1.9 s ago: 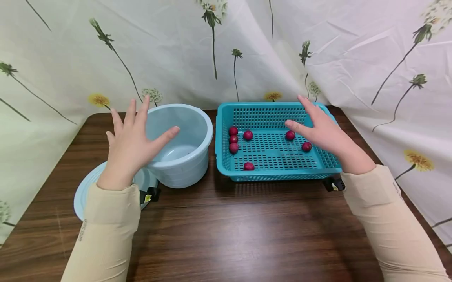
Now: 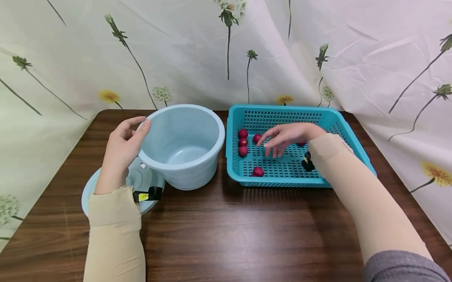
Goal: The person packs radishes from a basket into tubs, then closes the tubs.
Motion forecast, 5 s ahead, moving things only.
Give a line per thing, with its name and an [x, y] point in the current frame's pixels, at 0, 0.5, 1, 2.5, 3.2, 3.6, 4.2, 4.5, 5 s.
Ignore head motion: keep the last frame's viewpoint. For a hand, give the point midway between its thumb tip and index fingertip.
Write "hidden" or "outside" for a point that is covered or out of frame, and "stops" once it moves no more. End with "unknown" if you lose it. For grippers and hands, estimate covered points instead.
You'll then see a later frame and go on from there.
red radish: [258, 172] [258, 172] [257, 172] [254, 132] [249, 111] [233, 108] [212, 107] [198, 108] [179, 110]
right hand: [252, 146] [248, 164] [247, 171] [243, 132] [238, 110] [223, 108] [202, 106] [187, 107] [169, 111]

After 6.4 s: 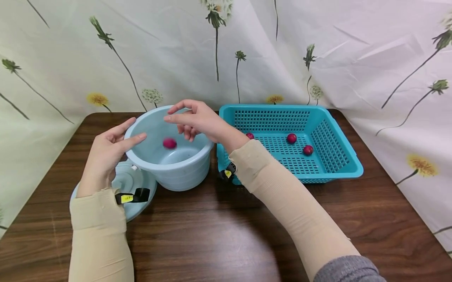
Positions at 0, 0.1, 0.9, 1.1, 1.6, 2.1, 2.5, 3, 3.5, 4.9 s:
red radish: [169, 143] [176, 155] stops
right hand: [159, 117] [159, 116] [189, 107] [204, 111] [221, 135] [226, 154] [229, 167] [235, 177] [235, 180] [232, 163]

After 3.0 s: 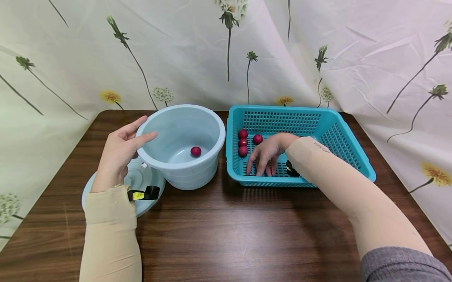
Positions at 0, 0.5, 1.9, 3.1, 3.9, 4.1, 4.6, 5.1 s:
red radish: hidden hidden [252, 161] [218, 134] [181, 129] [177, 129] [174, 139] [176, 140]
right hand: [244, 174] [244, 177] [242, 161] [208, 135] [170, 128] [165, 129] [161, 139] [163, 141]

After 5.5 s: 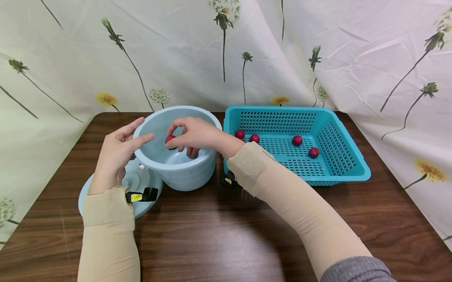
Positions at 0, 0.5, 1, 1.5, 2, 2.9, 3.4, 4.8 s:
right hand: [158, 143] [159, 139] [163, 128] [206, 104] [252, 97] [289, 121] [292, 136] [297, 150]

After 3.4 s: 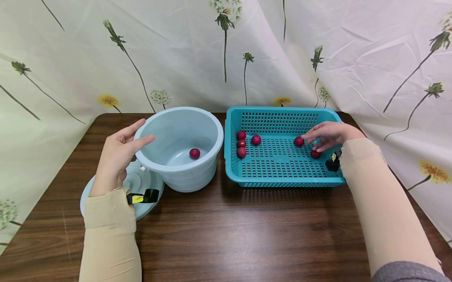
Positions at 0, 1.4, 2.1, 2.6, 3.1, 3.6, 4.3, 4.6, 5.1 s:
red radish: [316, 154] [312, 151] [309, 149] [304, 147] [300, 141] [294, 135] [274, 131] [264, 130] [250, 130]
right hand: [294, 137] [299, 151] [296, 151] [293, 147] [290, 142] [283, 137] [265, 132] [255, 132] [240, 131]

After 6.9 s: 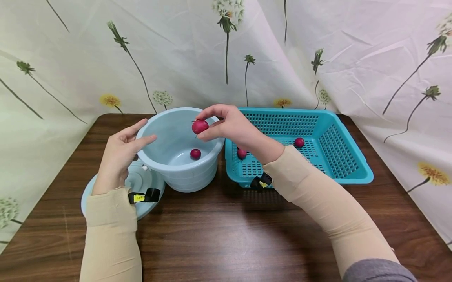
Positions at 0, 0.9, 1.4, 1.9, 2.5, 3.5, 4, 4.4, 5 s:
red radish: [200, 127] [191, 130] [190, 129] [185, 156] stops
right hand: [189, 127] [179, 130] [179, 130] [180, 129] [184, 124] [234, 108] [251, 110] [262, 116] [278, 121]

